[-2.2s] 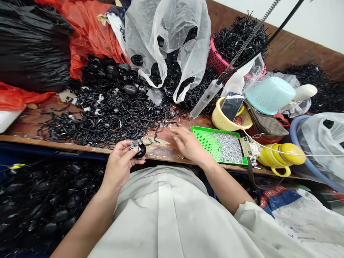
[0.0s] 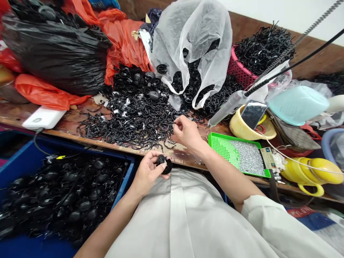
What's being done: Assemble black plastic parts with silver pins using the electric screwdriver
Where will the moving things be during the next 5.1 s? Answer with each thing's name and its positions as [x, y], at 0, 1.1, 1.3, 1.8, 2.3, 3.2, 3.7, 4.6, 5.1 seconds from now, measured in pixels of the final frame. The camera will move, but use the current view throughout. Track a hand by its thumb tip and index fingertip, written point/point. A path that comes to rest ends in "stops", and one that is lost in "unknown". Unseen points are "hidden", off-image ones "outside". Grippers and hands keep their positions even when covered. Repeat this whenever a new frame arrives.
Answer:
round black plastic shell: [165, 165] [176, 165] [178, 164] [176, 163] [175, 157] [175, 151] [170, 155] [166, 152] [168, 159]
left hand: [168, 164]/[162, 157] [180, 162]/[177, 155] [181, 161]/[177, 155] [174, 156]/[175, 155] [175, 146]/[173, 146] [174, 143]/[172, 143] [169, 144]/[169, 146] [165, 144]/[164, 146] [158, 143]/[169, 150]
right hand: [173, 126]/[173, 126] [179, 151]/[185, 157] [179, 152]/[186, 158] [178, 153]/[184, 158] [192, 128]/[188, 127] [189, 136]/[187, 137] [174, 155]/[173, 157] [189, 147]/[186, 143] [183, 142]/[186, 131]

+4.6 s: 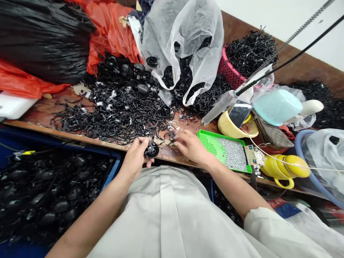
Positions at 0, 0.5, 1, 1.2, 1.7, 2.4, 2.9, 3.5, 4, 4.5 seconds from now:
round black plastic shell: [152, 149] [152, 156] [151, 152] [153, 151] [157, 156] [154, 154] [159, 154] [160, 154] [159, 153] [159, 157]
small black plastic piece: [172, 135] [173, 132] [173, 145] [172, 145] hidden hidden hidden hidden hidden hidden
left hand: [150, 141]/[149, 143] [142, 140]/[155, 147] [150, 152]/[150, 145] [151, 150]/[151, 144] [156, 154]/[155, 148] [152, 146]/[156, 145] [150, 138]/[165, 143] [165, 157]/[163, 146] [165, 158]/[163, 142] [165, 163]/[165, 148]
right hand: [176, 144]/[173, 140] [170, 139]/[174, 128] [172, 151]/[171, 139] [167, 150]/[166, 142] [162, 150]/[166, 154] [173, 156]/[168, 142] [164, 167]/[163, 144] [169, 147]/[166, 138] [170, 154]/[168, 153] [165, 155]/[162, 152]

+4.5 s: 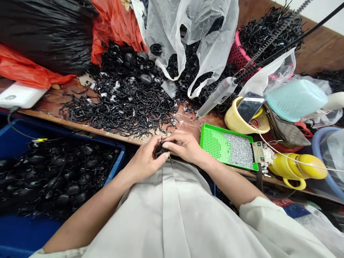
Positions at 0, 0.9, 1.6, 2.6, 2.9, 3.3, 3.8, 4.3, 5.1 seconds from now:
round black plastic shell: [161, 149] [165, 136] [198, 144] [198, 143] [197, 144] [194, 144] [184, 147] [191, 150] [190, 151]
grey electric screwdriver: [217, 97] [217, 97] [263, 119] [299, 135] [266, 121] [246, 117] [221, 120] [258, 117] [249, 114]
left hand: [166, 156]/[167, 140] [167, 133]/[164, 126] [204, 142]/[198, 138] [203, 141]/[195, 137] [204, 142]/[195, 137] [200, 144]/[192, 139] [188, 141]/[183, 138] [195, 140]/[193, 143] [193, 141]/[193, 142]
right hand: [166, 147]/[163, 144] [236, 113]/[229, 110] [237, 126]/[240, 120] [254, 132]/[240, 129] [234, 123]/[223, 118] [217, 123]/[214, 119] [201, 129]/[205, 122] [229, 119]/[227, 113] [222, 117]/[221, 112]

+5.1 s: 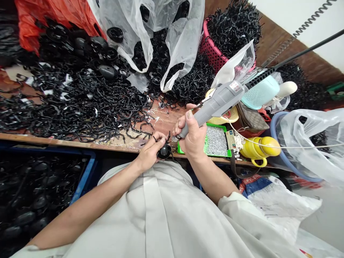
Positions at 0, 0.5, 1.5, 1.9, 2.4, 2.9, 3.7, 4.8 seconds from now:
round black plastic shell: [164, 150] [165, 149] [164, 149] [165, 150] [164, 149] [166, 147] [172, 144] [166, 144]
grey electric screwdriver: [212, 108] [207, 109] [211, 114] [215, 112] [209, 110] [209, 110] [230, 126] [198, 112]
left hand: [166, 140]/[167, 141] [168, 152]/[168, 143] [167, 138]/[164, 144] [169, 141]/[165, 143] [169, 137]/[164, 143] [168, 138]/[165, 142] [178, 143]/[173, 136] [178, 149]/[173, 136]
right hand: [188, 113]/[188, 107] [181, 117]/[183, 109] [183, 119]/[183, 113] [186, 117]/[187, 111] [181, 119]/[183, 112] [182, 118]/[184, 114] [208, 130]/[210, 129] [174, 121]/[176, 118]

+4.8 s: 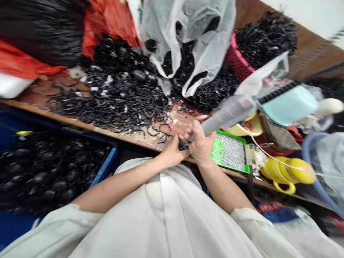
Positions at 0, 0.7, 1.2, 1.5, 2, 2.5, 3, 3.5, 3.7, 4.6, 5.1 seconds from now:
grey electric screwdriver: [223, 117] [214, 118] [214, 106] [215, 100] stops
left hand: [194, 152]/[191, 139] [13, 146]/outside [150, 132]/[151, 130] [177, 123]/[178, 121] [172, 125]/[170, 123] [155, 128]/[153, 128] [155, 127]/[153, 128] [156, 126]/[153, 127] [156, 126]/[153, 127] [157, 128]/[154, 128] [154, 129]/[153, 129]

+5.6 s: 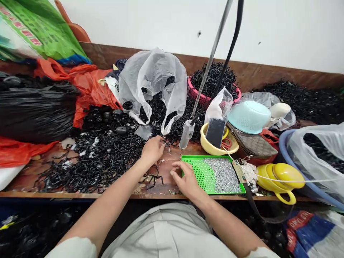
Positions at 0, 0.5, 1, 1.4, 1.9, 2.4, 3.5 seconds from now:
small black and white part: hidden [158, 156] [138, 174] [147, 177] [145, 165] [147, 166] [141, 159]
left hand: [163, 147]/[163, 144] [160, 154]/[159, 155] [139, 179]/[138, 173] [148, 182]/[149, 175] [147, 170]/[147, 164] [148, 172]/[148, 164] [141, 160]/[142, 158]
right hand: [172, 173]/[172, 168] [169, 169]/[167, 167] [143, 172]/[143, 173] [148, 173]/[147, 172] [151, 165]/[151, 166] [151, 164]/[151, 166] [140, 163]/[141, 159]

